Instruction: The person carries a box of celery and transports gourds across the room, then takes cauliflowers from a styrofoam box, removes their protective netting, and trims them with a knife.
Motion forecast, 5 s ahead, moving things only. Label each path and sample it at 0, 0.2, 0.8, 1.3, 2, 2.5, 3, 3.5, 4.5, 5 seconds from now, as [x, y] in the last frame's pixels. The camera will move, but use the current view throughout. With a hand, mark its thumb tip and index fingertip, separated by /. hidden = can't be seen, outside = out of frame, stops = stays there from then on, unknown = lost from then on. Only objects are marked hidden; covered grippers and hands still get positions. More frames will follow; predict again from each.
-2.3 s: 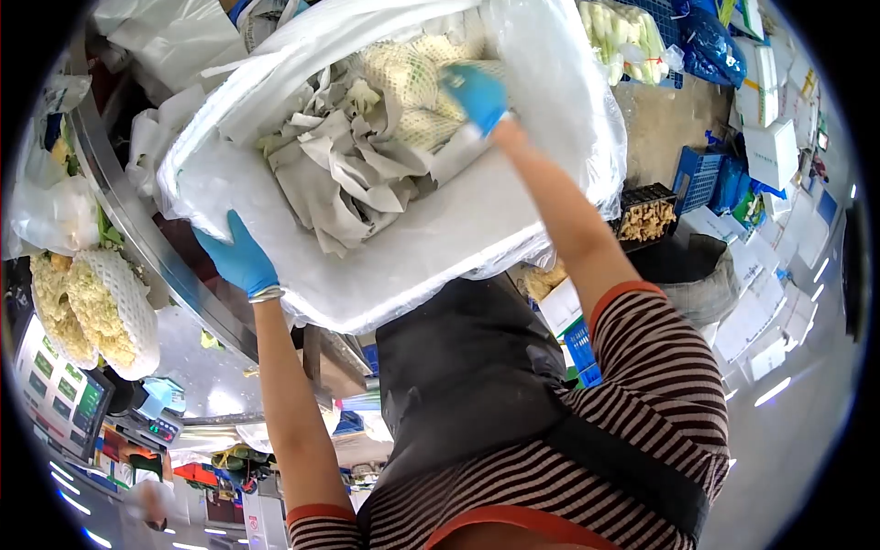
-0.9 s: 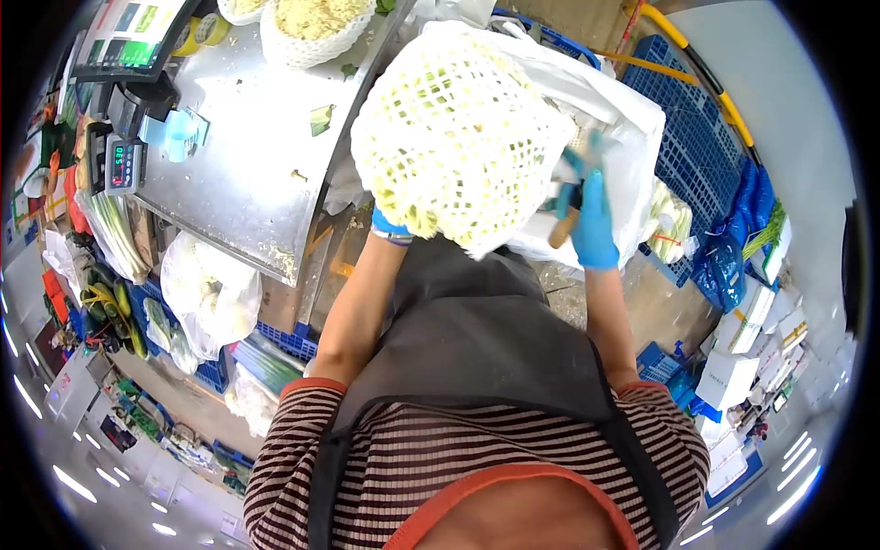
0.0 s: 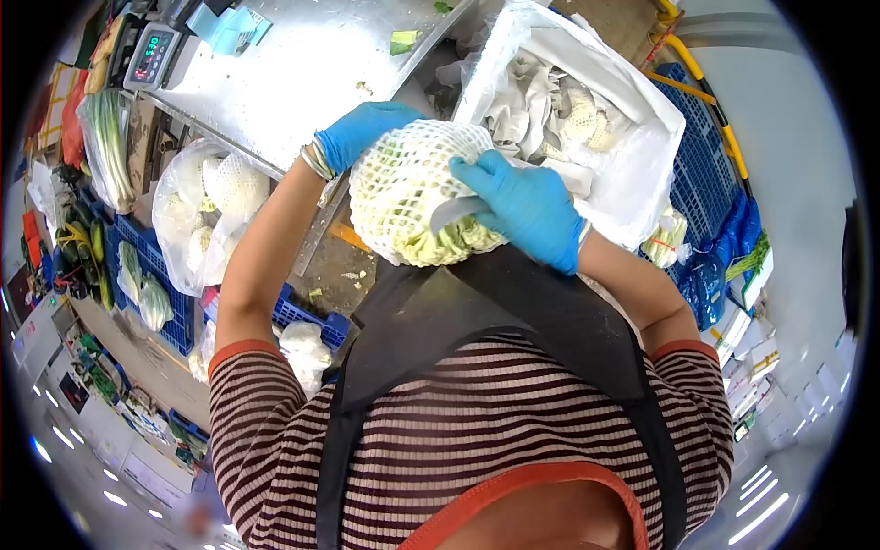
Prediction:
curved knife with wooden handle: [465, 209] [534, 132] [505, 251] [501, 148] [487, 175] [508, 147] [556, 174] [385, 174] [212, 200] [527, 117]
cauliflower in white foam net: [424, 192] [452, 198] [433, 201] [439, 199] [439, 210] [448, 201] [447, 191] [422, 189] [201, 198] [206, 163]
clear plastic bag of cauliflowers: [206, 220] [206, 220] [206, 220] [206, 220] [206, 220] [206, 220] [206, 220] [206, 220] [169, 217] [211, 191]
left hand: [413, 123]/[424, 123] [459, 116]/[468, 118] [478, 119]/[465, 122] [489, 121]/[477, 123] [488, 129]/[473, 130] [464, 141]/[469, 139] [430, 150]/[426, 58] [340, 161]/[283, 71] [220, 261]/[216, 260] [252, 237]/[256, 235]
right hand: [480, 220]/[462, 166] [503, 139]/[496, 126] [532, 235]/[524, 236] [524, 157]/[532, 162] [513, 187]/[523, 190] [507, 152]/[501, 128] [556, 179]/[533, 164] [469, 180]/[444, 153] [193, 209]/[207, 204] [515, 94]/[504, 97]

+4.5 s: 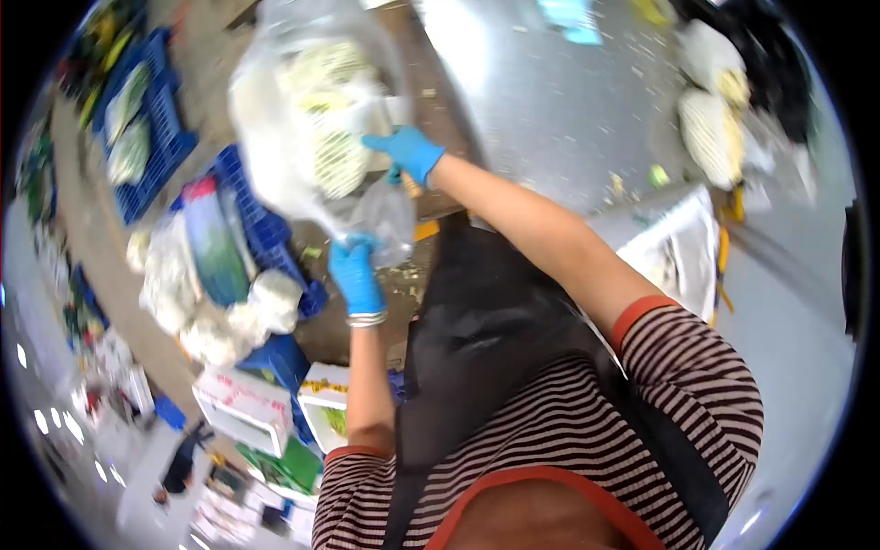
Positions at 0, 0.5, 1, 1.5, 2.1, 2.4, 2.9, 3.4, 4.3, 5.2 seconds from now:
curved knife with wooden handle: [396, 154] [675, 282] [652, 264] [682, 313] [675, 379] [711, 383] [695, 356] [711, 344] [680, 364] [699, 339]
cauliflower in white foam net: [334, 121] [382, 87] hidden hidden hidden hidden hidden hidden hidden hidden
cauliflower in white foam net: [666, 275] [666, 275] [653, 243] [680, 282] [690, 321] [680, 340] [676, 329] [670, 345] [638, 329] [656, 315]
clear plastic bag of cauliflowers: [323, 126] [359, 127] [347, 126] stops
left hand: [364, 247]/[364, 244] [379, 220]/[382, 220] [569, 239]/[560, 216] [676, 262]/[678, 250] [720, 285]/[709, 291] [699, 292]/[694, 301] [712, 280]/[695, 287] [690, 326]/[691, 310] [673, 313]/[671, 301] [665, 266]/[666, 296]
right hand: [363, 144]/[370, 147] [680, 266]/[669, 259] [657, 252]/[651, 253] [682, 305]/[678, 300] [673, 371]/[688, 357] [699, 383]/[712, 363] [694, 354]/[696, 350] [708, 351]/[706, 346] [679, 368]/[667, 369] [691, 349]/[698, 319]

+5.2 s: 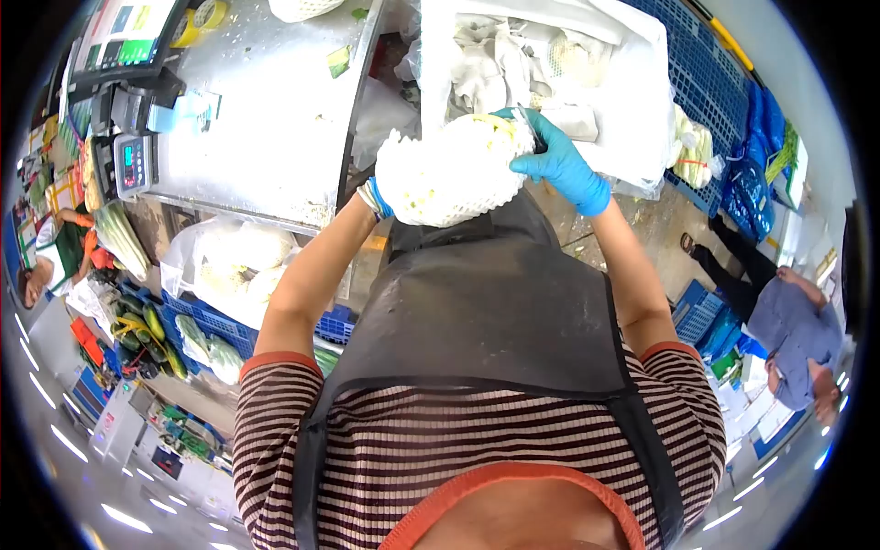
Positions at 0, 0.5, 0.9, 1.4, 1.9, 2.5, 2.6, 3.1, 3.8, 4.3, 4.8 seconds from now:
curved knife with wooden handle: [531, 132] [462, 118] [357, 190] [244, 251] [246, 212] [575, 101] [584, 89] [559, 71] [639, 91] [516, 177] [484, 223]
cauliflower in white foam net: [454, 170] [417, 185] [309, 211] [221, 254] [226, 264] stops
cauliflower in white foam net: hidden hidden hidden hidden hidden hidden hidden [547, 74] [562, 30] [418, 192] [380, 220]
clear plastic bag of cauliflowers: [234, 268] [234, 268] [234, 268] [221, 285] [247, 269] [234, 270] stops
left hand: [396, 127]/[451, 136] [384, 219]/[398, 202] [257, 292]/[245, 313] [244, 328]/[251, 326] [271, 306]/[277, 304] [411, 59]/[403, 31] [417, 50]/[408, 19] [423, 55]/[415, 23] [446, 11]/[489, 24] [349, 146]/[384, 128] [361, 179]/[363, 148]
right hand: [508, 167]/[501, 112] [463, 156]/[445, 134] [314, 177]/[316, 180] [221, 259]/[229, 253] [230, 218]/[230, 215] [563, 88]/[555, 87] [571, 82]/[566, 80] [554, 77]/[559, 76] [616, 90]/[615, 57] [492, 178]/[467, 147] [480, 214]/[473, 220]

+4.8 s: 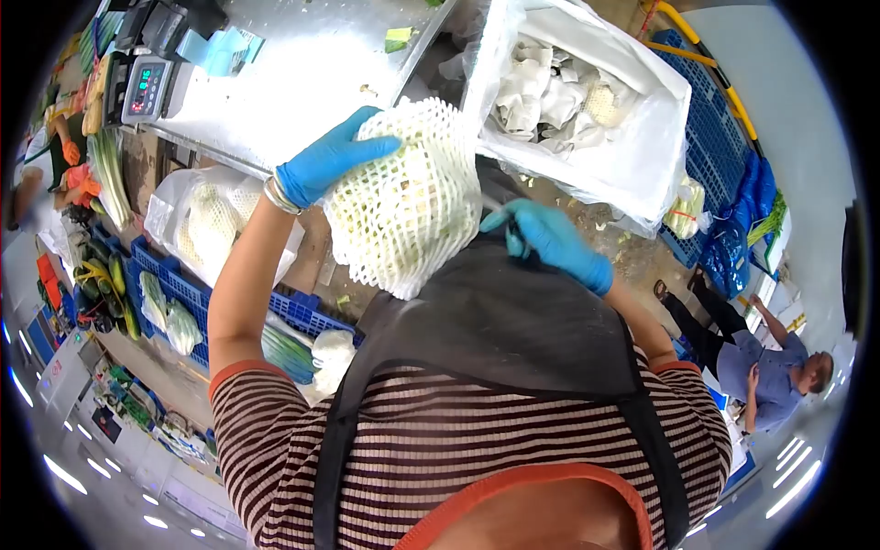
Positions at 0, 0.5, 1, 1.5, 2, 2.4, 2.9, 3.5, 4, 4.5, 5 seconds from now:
curved knife with wooden handle: [509, 223] [421, 171] [422, 195] [489, 232] [582, 153] [469, 204] [562, 124] [494, 139] [479, 101] [479, 176] [520, 174]
cauliflower in white foam net: [406, 197] [413, 210] [417, 215] [412, 214] [415, 209] [418, 215] [432, 209] [413, 198] [447, 196] [454, 206] [469, 206]
left hand: [400, 149]/[404, 121] [419, 153]/[411, 130] [429, 168]/[422, 146] [411, 165]/[407, 150] [415, 141]/[419, 138] [420, 157]/[435, 164] [425, 149]/[433, 138] [376, 167]/[372, 129] [426, 141]/[436, 131] [466, 129]/[463, 135] [481, 135]/[479, 141]
right hand: [509, 213]/[497, 218] [453, 177]/[467, 176] [456, 203]/[469, 202] [492, 225]/[496, 252] [586, 136]/[565, 147] [444, 240]/[449, 152] [528, 146]/[509, 149] [485, 170]/[480, 143] [468, 136]/[469, 122] [474, 195]/[473, 149] [505, 197]/[500, 177]

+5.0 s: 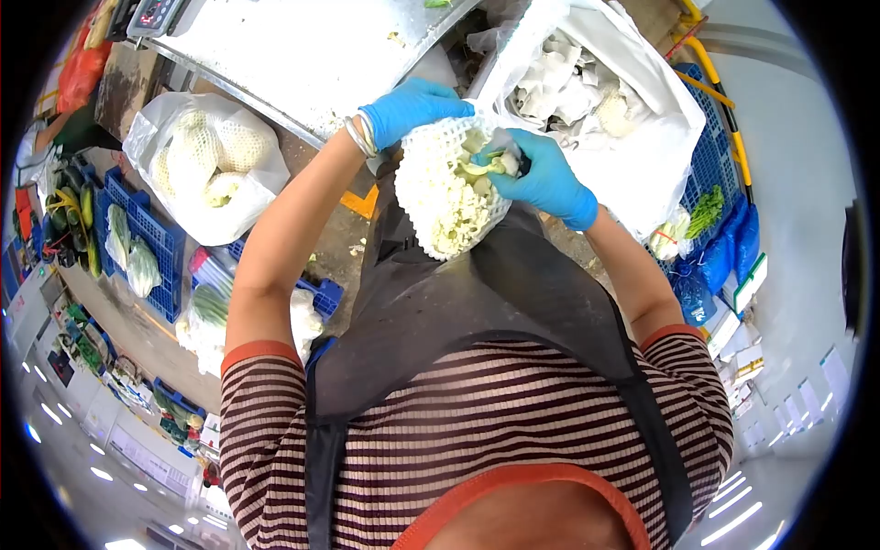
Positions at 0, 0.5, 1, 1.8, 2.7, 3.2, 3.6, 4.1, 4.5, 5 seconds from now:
curved knife with wooden handle: [509, 154] [551, 178] [475, 166] [561, 138] [613, 126] [600, 138] [643, 71] [608, 59] [577, 139] [610, 64]
cauliflower in white foam net: [451, 186] [456, 182] [452, 181] [426, 148] [551, 89] [542, 94] [516, 80] [498, 74] [525, 114] [518, 98]
left hand: [468, 110]/[465, 116] [472, 113]/[467, 119] [472, 106]/[470, 115] [368, 98]/[407, 91] [473, 36]/[495, 44] [538, 37]/[532, 53] [488, 22]/[484, 39] [509, 24]/[499, 30] [526, 81]/[529, 79] [510, 33]/[516, 40]
right hand: [491, 178]/[486, 156] [566, 160]/[549, 150] [482, 167]/[479, 151] [536, 144]/[547, 117] [599, 136]/[613, 119] [597, 150]/[593, 148] [636, 84]/[630, 82] [605, 66]/[601, 57] [575, 154]/[576, 133] [607, 80]/[607, 76]

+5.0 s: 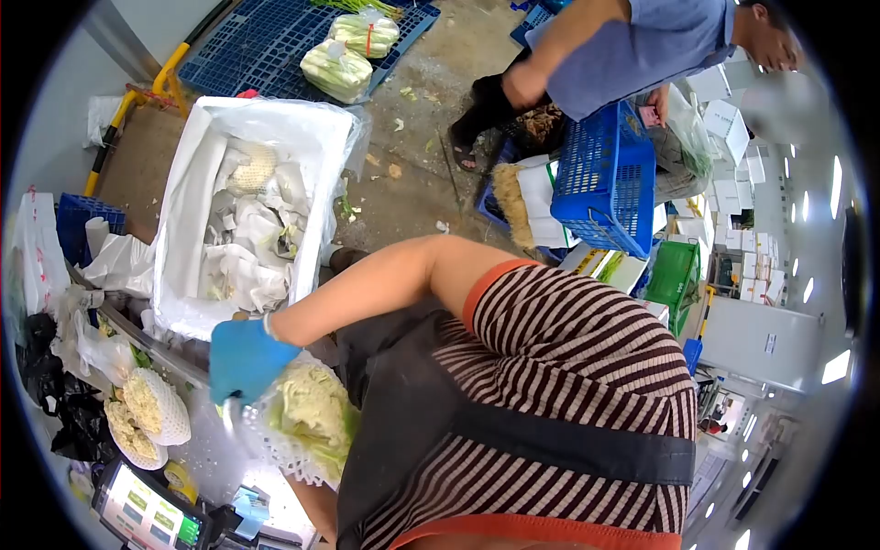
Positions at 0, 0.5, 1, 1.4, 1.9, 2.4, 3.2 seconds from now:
curved knife with wooden handle: [230, 410] [221, 350] [318, 411] [330, 501] [338, 445] [349, 383] [287, 352]
cauliflower in white foam net: [300, 417] [309, 409] [384, 488] [384, 495] [396, 478] [386, 473] hidden
left hand: [248, 405]/[248, 387] [257, 395]/[259, 376] [340, 500]/[325, 479] [337, 522]/[323, 501] [323, 492]/[319, 471] [332, 495]/[322, 471] unknown
right hand: [244, 407]/[237, 390] [238, 361]/[239, 345] [344, 416]/[331, 407] [358, 509]/[334, 497] [383, 491]/[386, 473] [342, 386]/[362, 395] [302, 375]/[261, 355]

